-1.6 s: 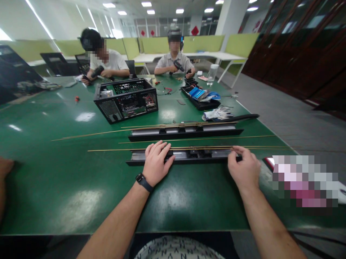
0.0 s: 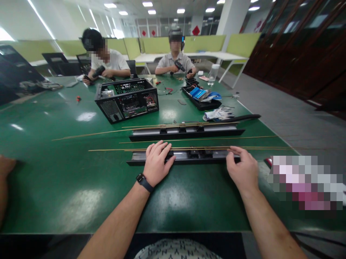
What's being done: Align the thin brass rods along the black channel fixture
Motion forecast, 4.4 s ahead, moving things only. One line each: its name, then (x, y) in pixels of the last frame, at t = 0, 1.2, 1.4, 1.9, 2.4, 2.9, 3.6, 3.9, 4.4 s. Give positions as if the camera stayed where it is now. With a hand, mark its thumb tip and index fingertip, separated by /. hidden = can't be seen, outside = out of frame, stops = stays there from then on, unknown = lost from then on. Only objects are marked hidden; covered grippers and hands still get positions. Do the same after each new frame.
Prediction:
thin brass rod: (226, 149) (212, 150) (218, 149) (214, 150) (226, 149) (229, 149) (226, 149) (220, 150) (226, 149)
right hand: (229, 153)/(229, 148) (220, 156)/(219, 149) (227, 153)/(226, 148) (221, 156)/(219, 149) (233, 153)/(231, 148) (234, 153)/(233, 148) (229, 153)/(227, 148) (225, 154)/(222, 149) (231, 153)/(229, 148)

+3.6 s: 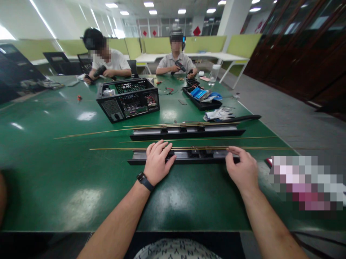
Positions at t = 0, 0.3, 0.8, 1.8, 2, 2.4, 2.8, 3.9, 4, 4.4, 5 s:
thin brass rod: (227, 149) (220, 150) (227, 149) (223, 149) (217, 149) (225, 149) (218, 149) (227, 150) (228, 149) (219, 149) (217, 149)
right hand: (230, 153)/(228, 148) (226, 154)/(223, 149) (232, 153)/(229, 148) (228, 154)/(226, 148) (221, 156)/(219, 149) (231, 153)/(228, 148) (224, 155)/(221, 148) (232, 153)/(229, 148) (233, 153)/(230, 148) (224, 154)/(222, 148) (222, 155)/(220, 149)

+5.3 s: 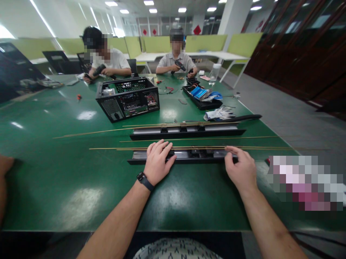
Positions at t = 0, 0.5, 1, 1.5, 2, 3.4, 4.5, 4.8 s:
thin brass rod: (223, 149) (225, 148) (225, 148) (227, 149) (218, 148) (230, 149) (221, 148) (220, 148)
right hand: (229, 153)/(225, 148) (230, 153)/(228, 148) (231, 153)/(228, 148) (233, 153)/(231, 148) (223, 155)/(221, 148) (236, 153)/(234, 148) (227, 154)/(223, 148) (227, 154)/(224, 149)

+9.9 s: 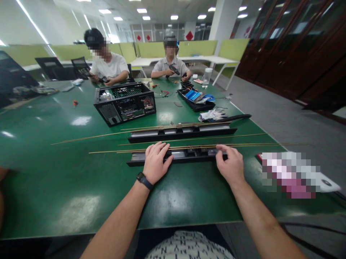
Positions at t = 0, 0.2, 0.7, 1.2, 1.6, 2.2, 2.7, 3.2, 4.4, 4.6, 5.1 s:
thin brass rod: (213, 147) (214, 147) (215, 146) (213, 147) (214, 147) (220, 147) (217, 147) (219, 147) (209, 148) (203, 148) (195, 149)

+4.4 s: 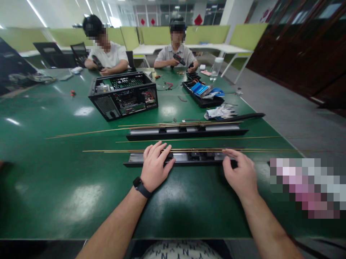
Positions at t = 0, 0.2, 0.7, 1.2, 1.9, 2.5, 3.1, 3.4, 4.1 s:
thin brass rod: (215, 151) (208, 151) (199, 151) (191, 152) (176, 152) (171, 152) (163, 152) (162, 153) (152, 153)
right hand: (226, 157)/(224, 151) (222, 158)/(223, 148) (225, 157)/(225, 150) (226, 157)/(226, 150) (217, 159)/(217, 150) (223, 157)/(222, 150) (219, 158)/(218, 150) (224, 157)/(223, 150) (219, 159)/(217, 150)

